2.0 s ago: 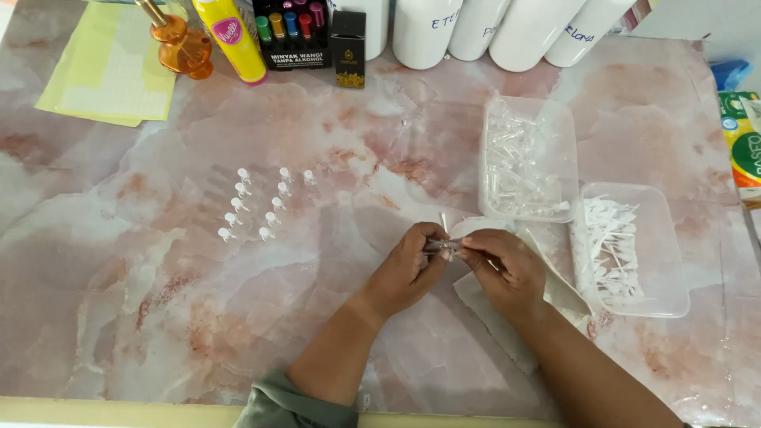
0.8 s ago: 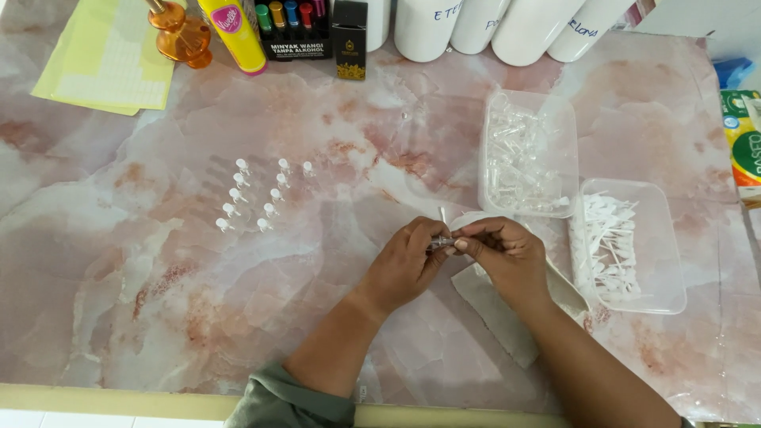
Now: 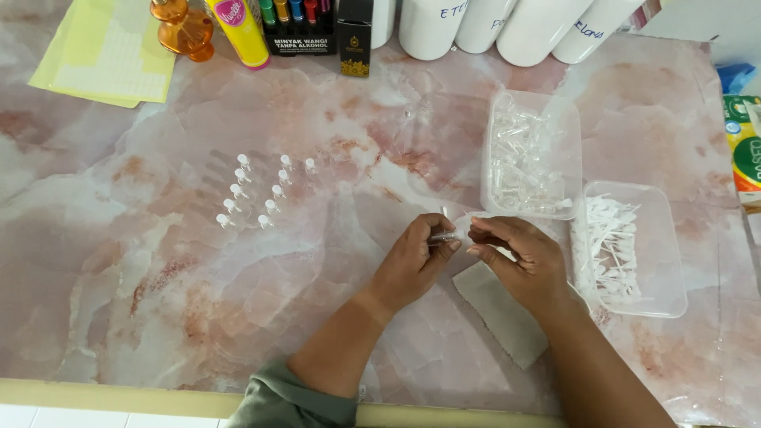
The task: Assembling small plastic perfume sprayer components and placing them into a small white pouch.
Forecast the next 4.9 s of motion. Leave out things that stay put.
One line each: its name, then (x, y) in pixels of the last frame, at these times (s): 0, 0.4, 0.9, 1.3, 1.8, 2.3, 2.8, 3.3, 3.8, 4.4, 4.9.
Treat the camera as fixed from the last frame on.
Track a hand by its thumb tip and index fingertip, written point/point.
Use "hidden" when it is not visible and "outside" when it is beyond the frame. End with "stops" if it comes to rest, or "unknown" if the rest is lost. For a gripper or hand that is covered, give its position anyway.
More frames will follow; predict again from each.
clear sample vial with white cap: (445, 238) (455, 242) (462, 233) (399, 211) (308, 186) (307, 182) stops
left hand: (455, 241)/(450, 227) (455, 250)/(458, 232) (460, 244)/(456, 222) (399, 214)/(397, 197) (332, 220)/(297, 194) (334, 219)/(300, 191) (333, 218)/(296, 190) (335, 219)/(294, 187) (336, 218)/(294, 188) (442, 255)/(432, 225) (467, 286)/(477, 254)
right hand: (473, 246)/(477, 224) (474, 240)/(472, 229) (463, 240)/(465, 223) (404, 214)/(412, 191) (308, 192)/(314, 177) (308, 193)/(311, 174) (313, 193)/(317, 179) (314, 194)/(320, 181) (323, 194)/(324, 182) (465, 275)/(465, 272) (465, 274)/(462, 266)

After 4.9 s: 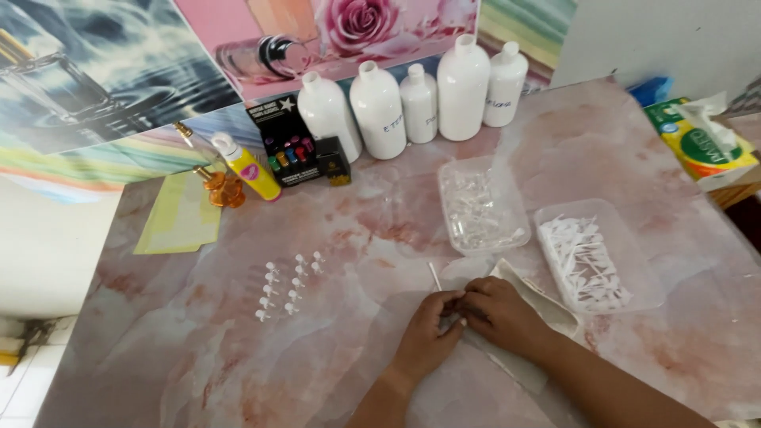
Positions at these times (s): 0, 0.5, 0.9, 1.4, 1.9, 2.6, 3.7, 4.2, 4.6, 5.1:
clear uncapped sample vial: hidden hidden hidden (458, 244) (434, 299) (414, 283) (433, 303) (430, 291) stops
white cotton swab: (435, 277) (435, 277) (435, 277) (435, 277) (435, 277) (435, 277) (453, 291) stops
left hand: (461, 322)/(460, 293) (485, 208)/(494, 190) (486, 226)/(492, 203) (462, 255)/(447, 216) (445, 306)/(437, 283) (425, 287)/(417, 269) (445, 312)/(439, 291) (436, 302)/(433, 278) stops
right hand: (459, 314)/(455, 307) (495, 216)/(492, 203) (492, 230)/(490, 217) (463, 250)/(457, 234) (441, 302)/(440, 291) (440, 297)/(447, 280) (453, 295)/(449, 285) (456, 284)/(454, 277) (456, 281)/(450, 285) (455, 288)/(449, 284)

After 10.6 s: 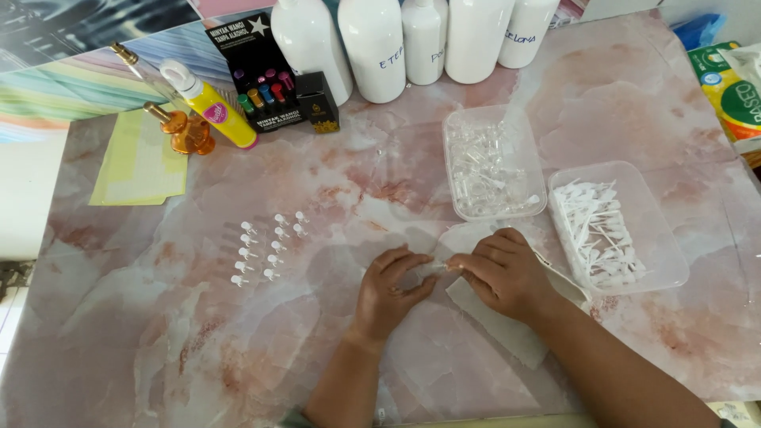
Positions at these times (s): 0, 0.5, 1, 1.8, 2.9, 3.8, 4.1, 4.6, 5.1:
left hand: (430, 273)/(427, 258) (433, 269)/(424, 255) (432, 270)/(411, 253) (441, 280)/(427, 249) (431, 272)/(433, 254) (426, 266)/(420, 235) (427, 267)/(413, 232) stops
right hand: (457, 266)/(450, 260) (458, 263)/(444, 255) (455, 254)/(449, 255) (458, 259)/(449, 256) (445, 269)/(439, 266) (452, 249)/(448, 258) (453, 262)/(443, 254) (454, 257)/(449, 252) (461, 257)/(451, 252)

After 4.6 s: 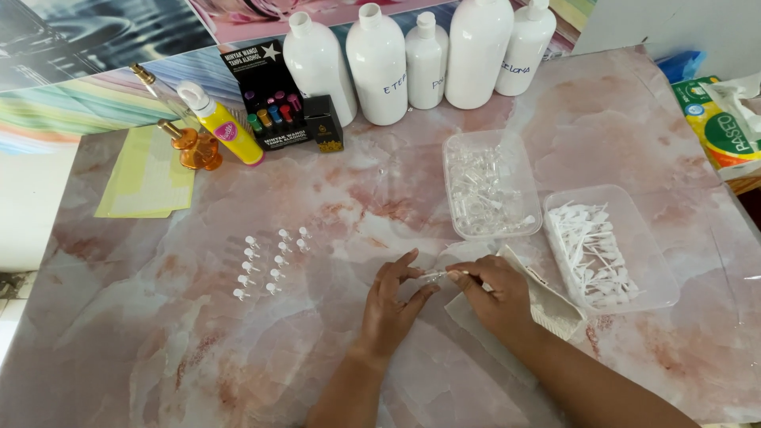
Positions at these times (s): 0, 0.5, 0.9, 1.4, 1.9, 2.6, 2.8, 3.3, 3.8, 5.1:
left hand: (436, 289)/(414, 253) (438, 293)/(414, 248) (436, 289)/(415, 249) (436, 291)/(414, 250) (434, 293)/(431, 273) (434, 286)/(418, 267) (428, 284)/(415, 264) (447, 295)/(435, 268) (434, 286)/(420, 257) (435, 285)/(419, 256)
right hand: (454, 274)/(449, 269) (460, 274)/(451, 269) (453, 269)/(445, 271) (451, 268)/(446, 271) (464, 254)/(452, 263) (463, 255)/(459, 270) (460, 257)/(457, 271) (460, 259)/(454, 263) (457, 261)/(449, 273) (471, 254)/(460, 261)

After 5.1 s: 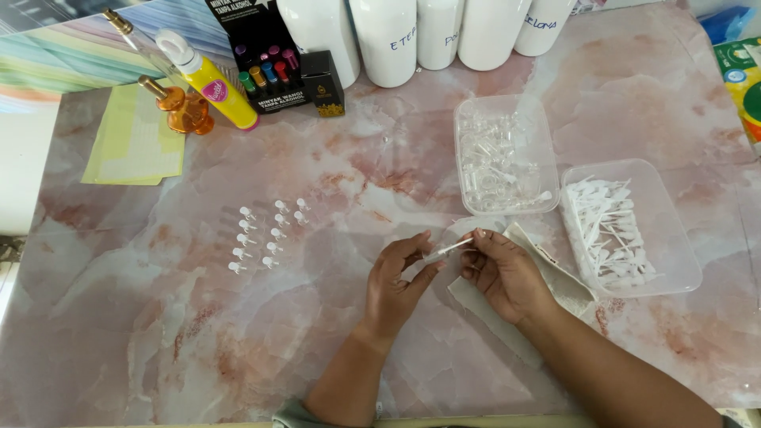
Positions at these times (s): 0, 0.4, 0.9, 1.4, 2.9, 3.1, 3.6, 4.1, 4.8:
white cotton swab: (457, 245) (453, 248) (453, 251) (460, 246) (459, 260) (451, 255) (454, 259) (451, 264) (450, 268)
right hand: (480, 232)/(467, 239) (477, 233)/(465, 241) (469, 239)/(458, 244) (469, 240)/(461, 241) (460, 265)/(456, 260) (468, 257)/(464, 252) (466, 257)/(457, 258) (465, 266)/(461, 260) (458, 273)/(458, 265)

